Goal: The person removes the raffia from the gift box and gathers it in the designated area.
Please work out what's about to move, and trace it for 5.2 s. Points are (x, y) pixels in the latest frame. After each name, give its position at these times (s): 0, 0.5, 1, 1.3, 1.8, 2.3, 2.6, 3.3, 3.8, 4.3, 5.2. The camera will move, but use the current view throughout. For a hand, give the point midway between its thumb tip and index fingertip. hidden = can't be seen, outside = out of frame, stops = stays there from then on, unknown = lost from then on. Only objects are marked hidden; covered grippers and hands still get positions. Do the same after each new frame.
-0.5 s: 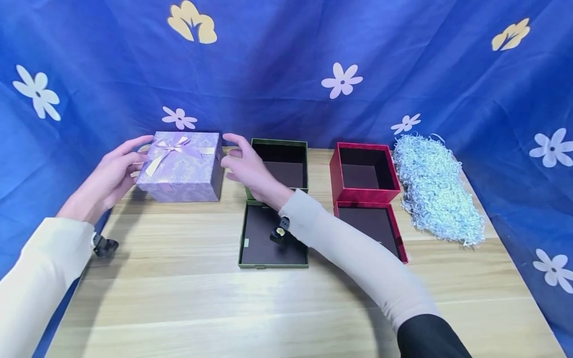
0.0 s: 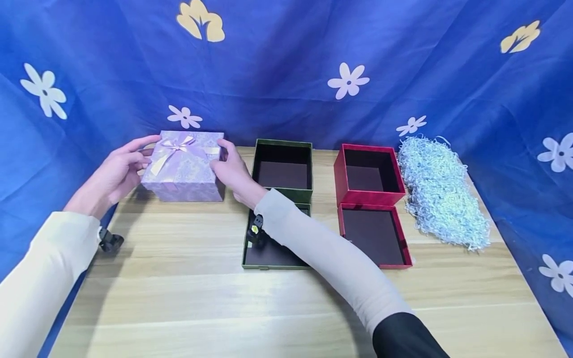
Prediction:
purple gift box lid: (183, 159) (179, 156) (171, 144) (169, 151) (154, 156) (137, 198) (153, 219) (175, 230) stops
left hand: (139, 149) (135, 145) (117, 139) unknown
right hand: (199, 153) (196, 149) (199, 143) (193, 152) (189, 162) (186, 189) (182, 210) (190, 231) (187, 232) (182, 184) (149, 152)

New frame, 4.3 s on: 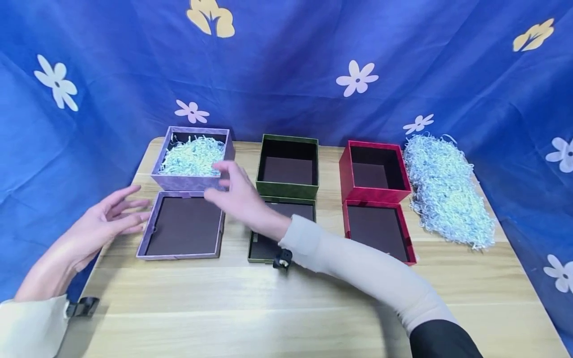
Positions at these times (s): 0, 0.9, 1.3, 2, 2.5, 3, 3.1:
bunch of light blue raffia: (193, 157) (193, 157) (183, 159) (182, 159) (176, 156) (181, 140) (184, 138)
left hand: (125, 200) (157, 162) (160, 156) (162, 153) (164, 156) (152, 159) (151, 160)
right hand: (191, 180) (157, 148) (162, 156) (159, 161) (155, 149) (158, 120) (160, 117)

